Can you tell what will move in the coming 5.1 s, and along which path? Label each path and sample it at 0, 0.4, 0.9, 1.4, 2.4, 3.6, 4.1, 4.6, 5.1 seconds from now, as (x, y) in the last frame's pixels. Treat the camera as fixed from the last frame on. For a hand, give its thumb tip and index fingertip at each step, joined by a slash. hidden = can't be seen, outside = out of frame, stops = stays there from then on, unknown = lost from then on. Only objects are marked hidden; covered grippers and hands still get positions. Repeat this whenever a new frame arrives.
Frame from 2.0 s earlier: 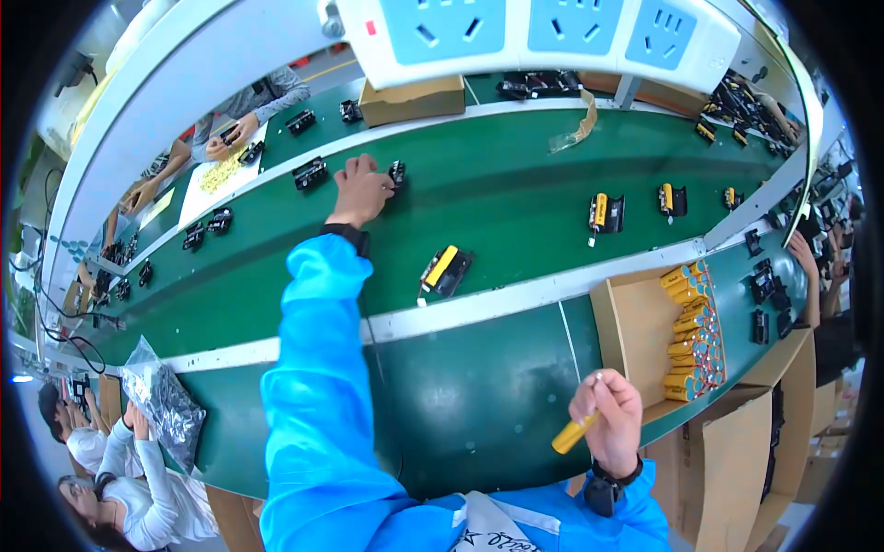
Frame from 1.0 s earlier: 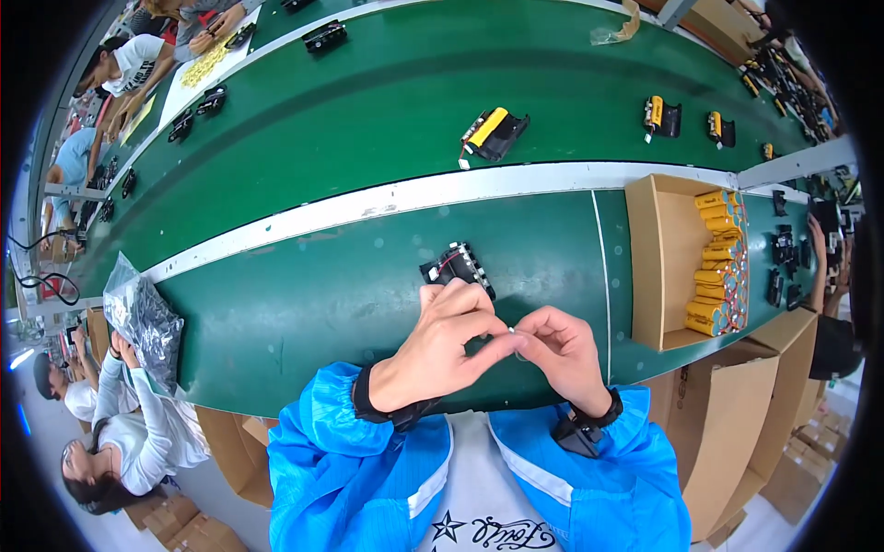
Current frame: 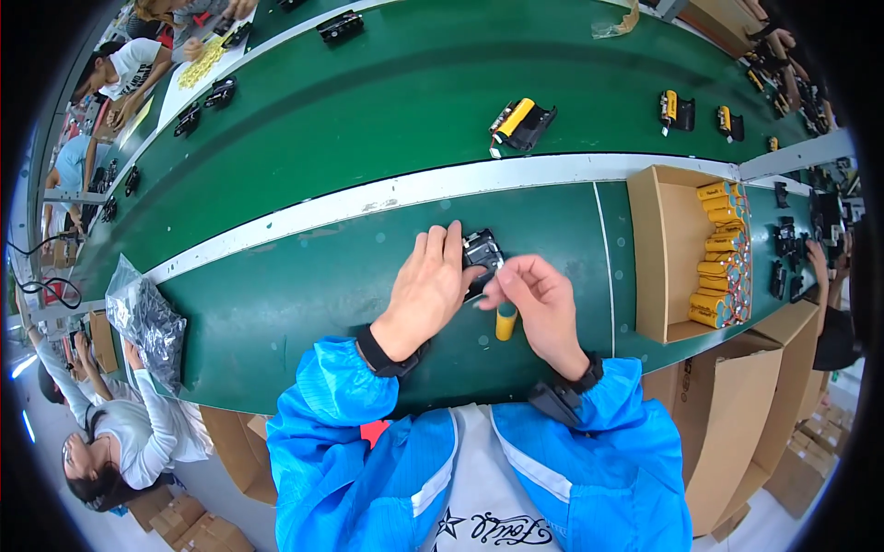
black plastic housing: (479, 257) (477, 255) (474, 255) (472, 256) (477, 244) (449, 243) (445, 248) (437, 255) (437, 129)
yellow battery with wire: (506, 322) (494, 318) (494, 316) (497, 313) (517, 251) (449, 246) (440, 245) (425, 244) (427, 116)
left hand: (468, 276)/(457, 228) (462, 283)/(457, 232) (465, 277)/(458, 239) (464, 280)/(457, 240) (472, 268)/(452, 232) (429, 283)/(441, 251) (454, 257)/(437, 226) (431, 264)/(414, 243) (433, 136)/(415, 130)
right hand: (504, 274)/(495, 281) (476, 260)/(479, 253) (477, 258)/(477, 253) (477, 257)/(478, 252) (503, 277)/(510, 248) (455, 277)/(461, 218) (461, 275)/(452, 216) (606, 241)/(618, 212) (728, 194)/(729, 198)

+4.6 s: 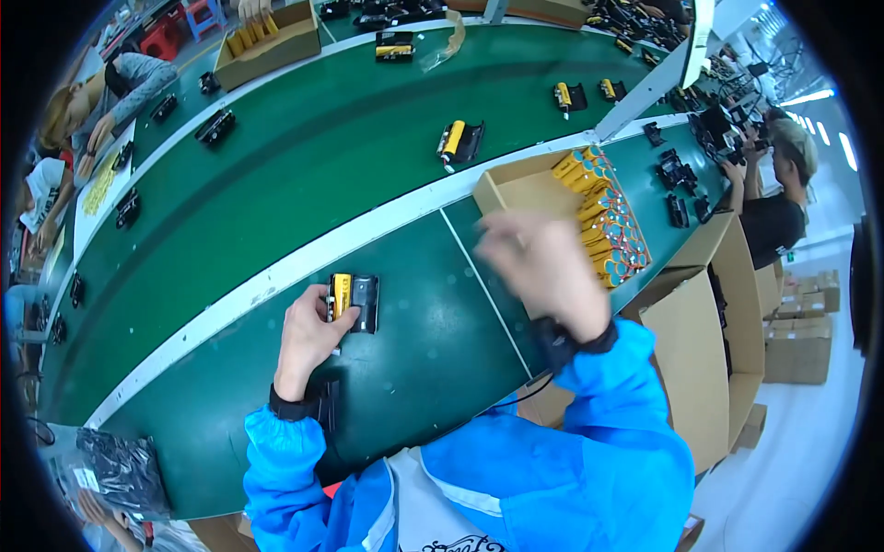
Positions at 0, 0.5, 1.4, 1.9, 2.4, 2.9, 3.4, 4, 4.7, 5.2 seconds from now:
black plastic housing: (354, 302) (320, 191) (279, 204) stops
yellow battery with wire: (341, 297) (308, 181) (271, 202) stops
black plastic housing: (215, 127) (215, 127) (255, 245) (306, 357) (303, 349) (305, 349) (300, 341) (302, 340) (297, 344) (293, 340)
yellow battery with wire: hidden (576, 175) (481, 320) (403, 364) (367, 379) (336, 391) (340, 389) (340, 386) (343, 329) (308, 332)
left hand: (352, 310)/(332, 297) (323, 195)/(306, 193) (241, 277)/(246, 242) (296, 365)/(276, 342) (317, 390)/(306, 369) (308, 370)/(277, 337) (300, 366)/(276, 333) (298, 369)/(277, 337) (299, 362)/(272, 338) (298, 359)/(270, 341)
right hand: (491, 246)/(495, 219) (599, 163)/(602, 166) (482, 266)/(469, 265) (364, 339)/(359, 343) (322, 383)/(321, 391) (313, 358)/(311, 360) (300, 348)/(297, 344) (301, 341)/(298, 340) (346, 346)/(329, 325) (311, 355)/(296, 332)

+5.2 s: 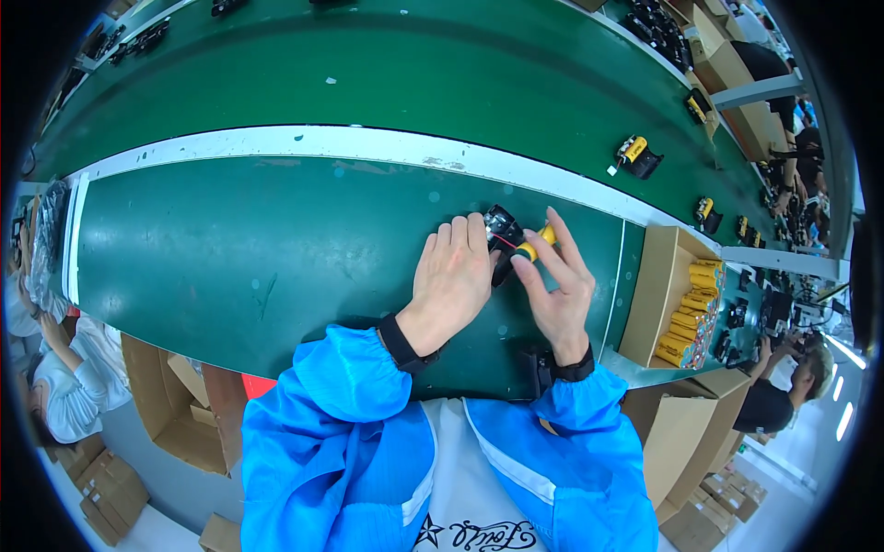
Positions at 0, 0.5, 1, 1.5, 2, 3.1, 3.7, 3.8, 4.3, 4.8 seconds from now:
black plastic housing: (503, 237) (489, 231) (485, 237) (482, 233) (473, 231) (504, 233) (501, 223) (501, 222) (508, 222) (525, 120)
yellow battery with wire: (536, 244) (499, 245) (495, 241) (487, 233) (488, 224) (530, 233) (519, 224) (517, 222) (525, 220) (528, 107)
left hand: (490, 256)/(477, 222) (462, 275)/(477, 231) (448, 271)/(470, 244) (438, 267)/(453, 249) (457, 242)/(454, 213) (454, 239)/(448, 210) (451, 236)/(446, 209) (450, 234)/(445, 207) (442, 234)/(431, 206) (489, 132)/(478, 105)
right hand: (518, 263)/(525, 236) (482, 263)/(485, 238) (481, 261)/(504, 228) (465, 266)/(484, 226) (453, 264)/(478, 213) (441, 257)/(473, 215) (445, 256)/(483, 206) (443, 258)/(483, 205) (472, 257)/(501, 210) (694, 276)/(707, 258)

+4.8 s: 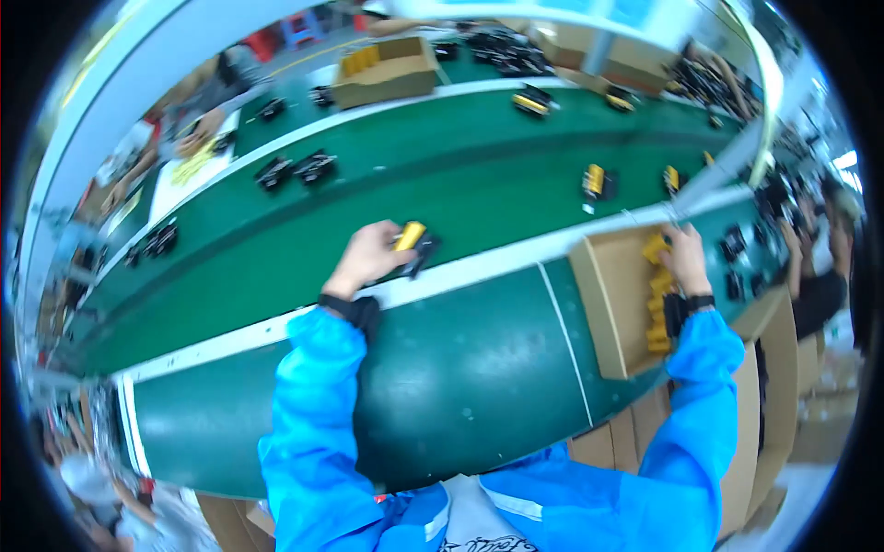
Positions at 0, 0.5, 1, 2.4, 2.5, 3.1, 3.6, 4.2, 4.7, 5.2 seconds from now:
yellow battery with wire: (409, 237) (395, 249) stops
black plastic housing: (316, 167) (317, 165) (374, 358) (352, 403) (351, 404) (336, 400) (332, 401) (330, 398) (326, 388) (308, 390)
yellow battery with wire: (656, 248) (704, 282) (522, 371) (415, 427) (414, 427) (416, 429) (417, 416) (410, 373) (398, 372) (375, 378)
left hand: (414, 258)/(398, 239) (321, 182)/(308, 167) (363, 360)/(380, 342) (392, 407)/(363, 369) (391, 407)/(363, 368) (380, 402)/(355, 371) (377, 397)/(355, 375) (383, 393)/(353, 371) (383, 388)/(353, 367) (362, 413)/(351, 372)
right hand: (666, 254)/(668, 229) (704, 288)/(707, 270) (530, 336)/(508, 353) (390, 393)/(386, 397) (389, 392)/(386, 395) (380, 387)/(377, 384) (378, 380)/(376, 375) (423, 372)/(405, 361) (399, 393)/(388, 371) (375, 401)/(360, 382)

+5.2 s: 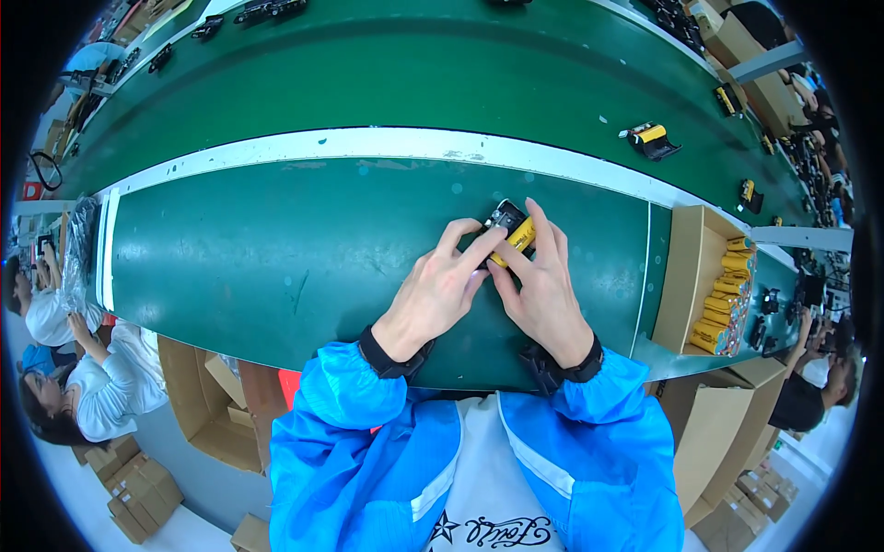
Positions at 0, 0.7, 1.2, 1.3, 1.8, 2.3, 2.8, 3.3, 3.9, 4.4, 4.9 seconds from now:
black plastic housing: (507, 228) (491, 228) (480, 227) (482, 223) (473, 221) (467, 225) (466, 226) (481, 219) (519, 195) (532, 80) (532, 80)
yellow battery with wire: (515, 241) (496, 234) (478, 226) (483, 223) (482, 213) (471, 220) (468, 218) (483, 212) (519, 180) (529, 72) (529, 72)
black plastic housing: outside outside outside outside outside outside outside outside outside outside (580, 21)
yellow battery with wire: hidden hidden hidden hidden hidden hidden hidden hidden (716, 242) (724, 247) (614, 299)
left hand: (477, 277)/(496, 224) (454, 265)/(475, 230) (435, 265)/(457, 225) (433, 262)/(456, 222) (454, 240)/(443, 205) (450, 243)/(442, 210) (431, 259)/(417, 222) (419, 244)/(410, 219) (465, 196)/(450, 183) (546, 44)/(531, 28) (524, 45)/(536, 35)
right hand: (499, 268)/(497, 240) (472, 261)/(484, 228) (453, 258)/(478, 202) (451, 258)/(474, 202) (453, 257)/(469, 206) (449, 258)/(462, 212) (437, 273)/(459, 216) (457, 277)/(479, 221) (716, 232)/(726, 241) (747, 256)/(738, 258) (655, 262)/(637, 263)

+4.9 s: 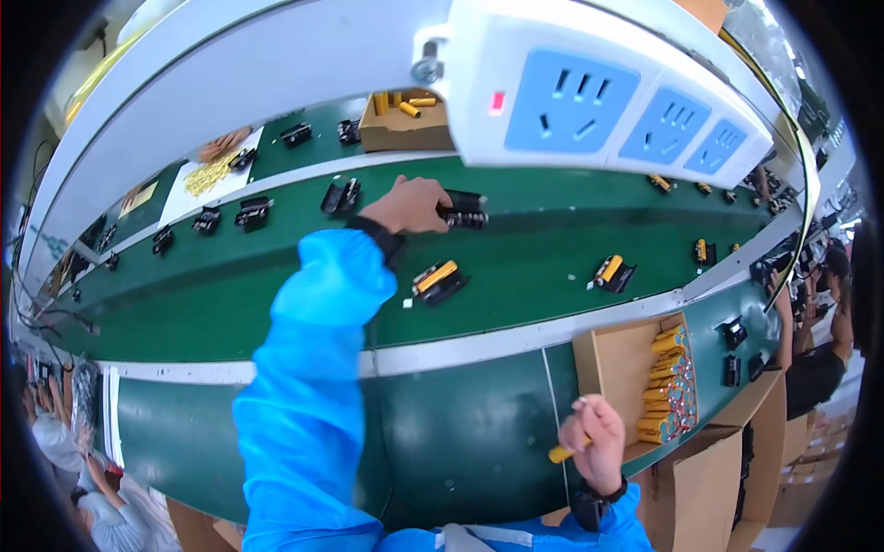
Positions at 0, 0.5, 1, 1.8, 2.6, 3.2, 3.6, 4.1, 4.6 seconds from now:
black plastic housing: (464, 210) (381, 436) (376, 432) (372, 425) (363, 429) (361, 429) (342, 433) (329, 435) (313, 440)
yellow battery with wire: (566, 450) (459, 468) (418, 467) (423, 466) (413, 451) (419, 419) (386, 425) (372, 419) (353, 424)
left hand: (434, 232)/(443, 215) (380, 426)/(381, 396) (393, 439)/(375, 408) (390, 435)/(374, 410) (387, 433)/(364, 411) (390, 432)/(365, 415) (372, 448)/(356, 422) (350, 457)/(352, 436) (342, 452)/(340, 420)
right hand: (596, 402)/(579, 410) (458, 421)/(451, 428) (407, 428)/(403, 432) (394, 422)/(390, 421) (419, 463)/(416, 453) (415, 439)/(407, 418) (383, 448)/(372, 432) (368, 447)/(364, 419) (357, 440)/(355, 404)

